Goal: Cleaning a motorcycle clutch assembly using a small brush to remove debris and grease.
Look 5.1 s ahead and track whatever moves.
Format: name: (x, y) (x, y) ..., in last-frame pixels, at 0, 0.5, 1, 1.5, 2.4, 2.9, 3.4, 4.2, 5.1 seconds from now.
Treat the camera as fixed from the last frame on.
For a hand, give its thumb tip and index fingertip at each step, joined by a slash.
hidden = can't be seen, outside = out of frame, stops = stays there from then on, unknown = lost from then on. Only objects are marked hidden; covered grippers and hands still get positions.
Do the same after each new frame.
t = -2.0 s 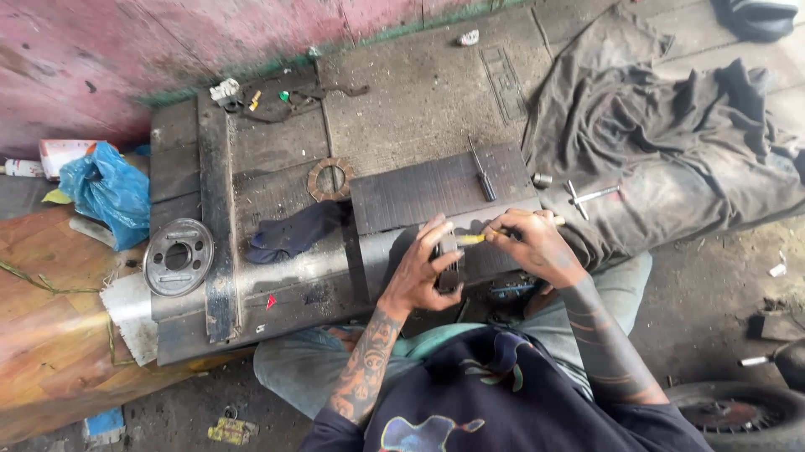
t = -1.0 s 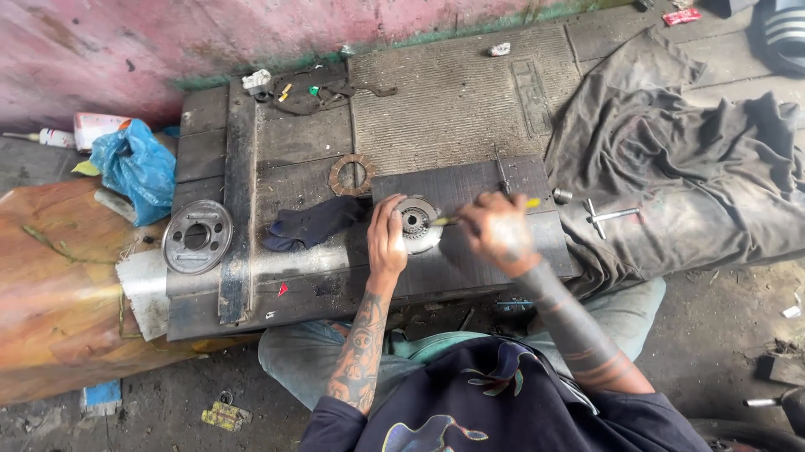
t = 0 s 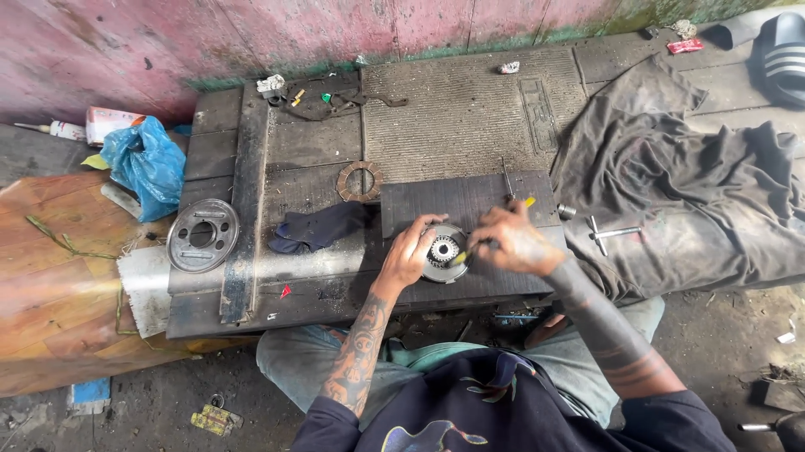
small yellow brush: (491, 234) (488, 250) (486, 255) (496, 254) (507, 234) (512, 236) (506, 241) (504, 244) (513, 225)
right hand: (475, 254)/(480, 252) (471, 269)/(475, 266) (472, 276)/(470, 270) (480, 272)/(475, 267) (488, 245)/(491, 242) (491, 249)/(491, 247) (491, 258)/(490, 254) (489, 257)/(486, 254) (491, 240)/(494, 234)

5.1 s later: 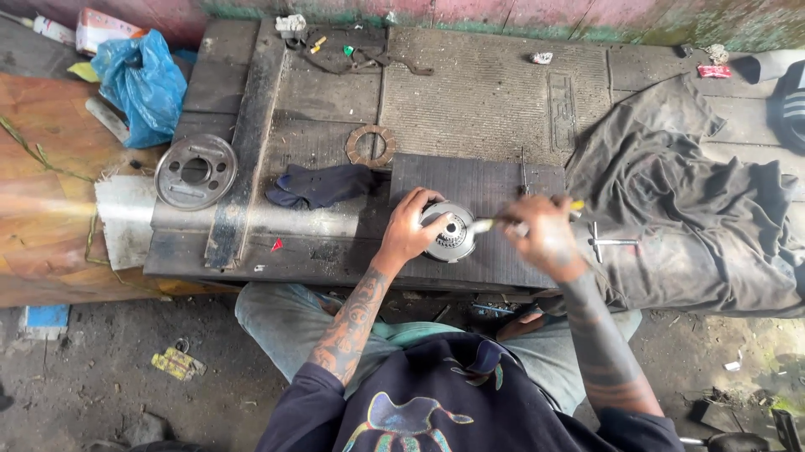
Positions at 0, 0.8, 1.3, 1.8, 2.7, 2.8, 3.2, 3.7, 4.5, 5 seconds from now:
round metal clutch assembly with gear: (448, 232) (449, 230) (449, 231) (454, 243) stops
small yellow brush: (525, 216) (499, 250) (502, 239) (553, 232) (502, 244) (498, 237) (479, 223) (472, 214) (462, 197) (469, 196)
left hand: (449, 217)/(442, 203) (466, 263)/(435, 205) (467, 262)/(437, 205) (463, 279)/(433, 202) (463, 283)/(427, 217) (464, 283)/(429, 218) (464, 279)/(425, 215) stops
right hand: (499, 227)/(502, 222) (484, 246)/(477, 243) (473, 233)/(472, 229) (535, 244)/(533, 219) (514, 252)/(497, 236) (509, 245)/(490, 227) (492, 233)/(480, 221) (482, 213)/(472, 210) (473, 193)/(459, 182) (489, 191)/(475, 188)

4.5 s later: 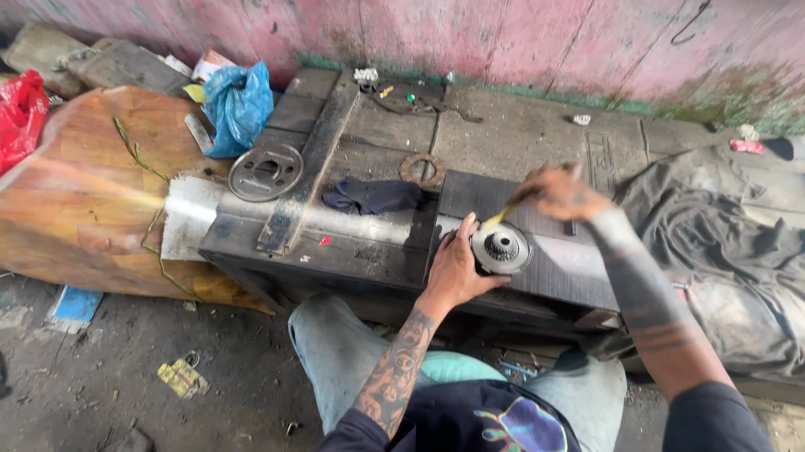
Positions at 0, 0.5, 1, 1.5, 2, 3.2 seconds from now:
small yellow brush: (509, 208) (517, 206) (520, 206) (519, 212) (539, 246) (541, 258)
right hand: (522, 201)/(507, 197) (538, 201)/(523, 201) (532, 201)/(520, 203) (528, 209)/(518, 211) (548, 255)/(541, 239) (547, 274)/(553, 259)

